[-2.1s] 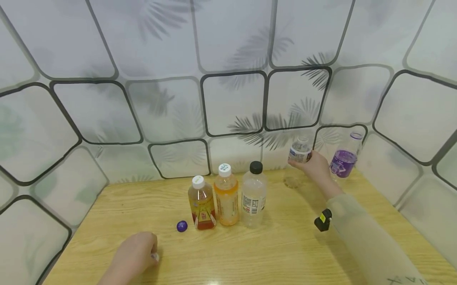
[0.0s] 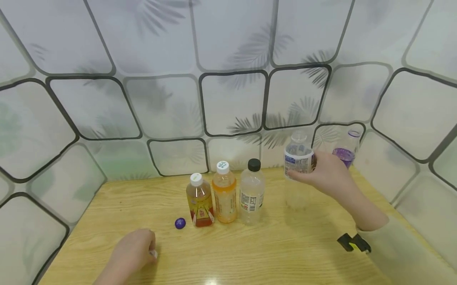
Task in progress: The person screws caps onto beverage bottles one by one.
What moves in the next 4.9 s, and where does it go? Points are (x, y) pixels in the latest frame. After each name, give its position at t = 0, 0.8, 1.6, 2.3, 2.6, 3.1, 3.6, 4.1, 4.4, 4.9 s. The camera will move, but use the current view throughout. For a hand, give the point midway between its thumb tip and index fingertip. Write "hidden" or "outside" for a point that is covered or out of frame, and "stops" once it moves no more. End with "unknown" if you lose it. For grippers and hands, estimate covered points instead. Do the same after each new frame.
clear water bottle with blue and white label: (298, 170) (283, 197) (255, 212) (245, 220) (244, 223) (241, 226) stops
white bottle cap: (154, 253) (154, 253) (153, 253) (154, 253) (154, 253) (154, 253) (154, 253) (155, 253) (163, 246) (180, 231)
left hand: (154, 255) (152, 255) (153, 255) (153, 255) (153, 254) (153, 255) (153, 255) (156, 254) (166, 247) (184, 237)
right hand: (293, 167) (275, 191) (249, 210) (240, 215) (239, 218) (236, 221) stops

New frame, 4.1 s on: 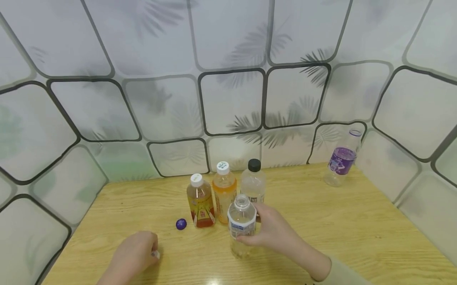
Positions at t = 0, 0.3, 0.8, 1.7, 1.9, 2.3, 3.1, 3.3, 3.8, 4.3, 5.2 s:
white bottle cap: (156, 254) (164, 247) (181, 232) (225, 200) (230, 196) (242, 196) stops
left hand: (157, 256) (167, 249) (184, 238) (226, 202) (232, 198) (244, 196) (246, 198) (246, 196) (246, 200) (248, 197) (252, 197)

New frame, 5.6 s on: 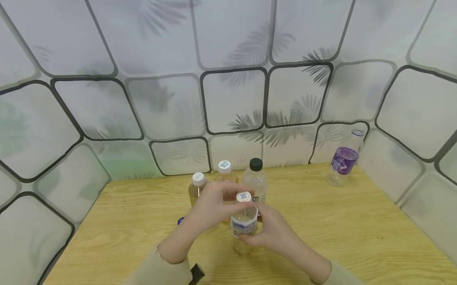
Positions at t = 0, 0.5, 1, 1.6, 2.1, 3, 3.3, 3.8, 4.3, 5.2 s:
left hand: (253, 198) (250, 198) (252, 197) (250, 200) (252, 200) (254, 204) (255, 205) (254, 203) (244, 214) (243, 222)

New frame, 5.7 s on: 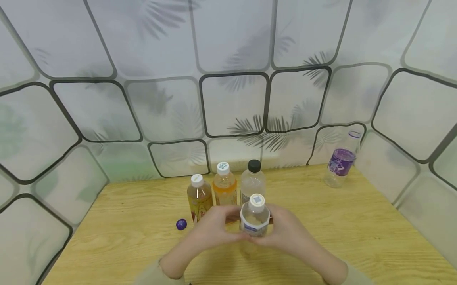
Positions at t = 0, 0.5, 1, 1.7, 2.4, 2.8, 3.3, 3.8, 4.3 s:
clear water bottle with blue and white label: (254, 227) (272, 225) (281, 215) (287, 200) (280, 194) stops
white bottle cap: (257, 202) (275, 200) (283, 190) (290, 175) (284, 169) stops
left hand: (251, 222) (261, 221) (271, 215) (277, 210) (276, 209) (278, 212) (278, 214) (278, 225) (262, 236)
right hand: (247, 225) (264, 223) (277, 214) (284, 201) (278, 193) (278, 190) (278, 190) (278, 195) (283, 202)

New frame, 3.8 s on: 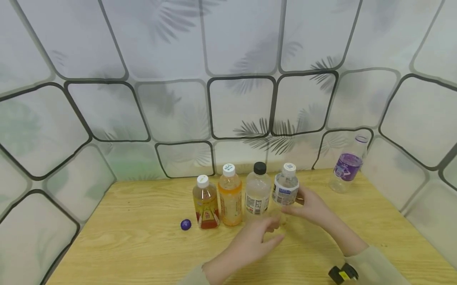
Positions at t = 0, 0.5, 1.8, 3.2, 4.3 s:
left hand: (282, 228) (267, 239) (210, 229) (187, 224) (191, 224)
right hand: (282, 198) (288, 205) (322, 214) (358, 184) (352, 163)

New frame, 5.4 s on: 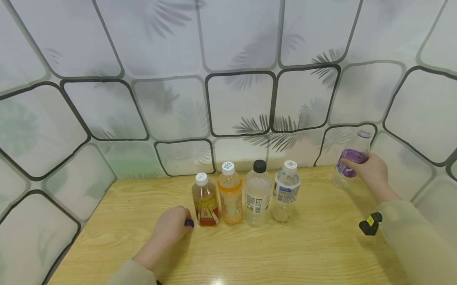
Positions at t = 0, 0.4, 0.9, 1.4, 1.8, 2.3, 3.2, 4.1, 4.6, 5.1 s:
clear bottle with purple label: (351, 161) (352, 161) (353, 162) (352, 164) (346, 164) (349, 165) (328, 184) (283, 205) (267, 212) (257, 219)
right hand: (353, 158) (351, 160) (355, 159) (352, 162) (347, 161) (346, 160) (323, 180) (277, 202) (262, 210) (253, 217)

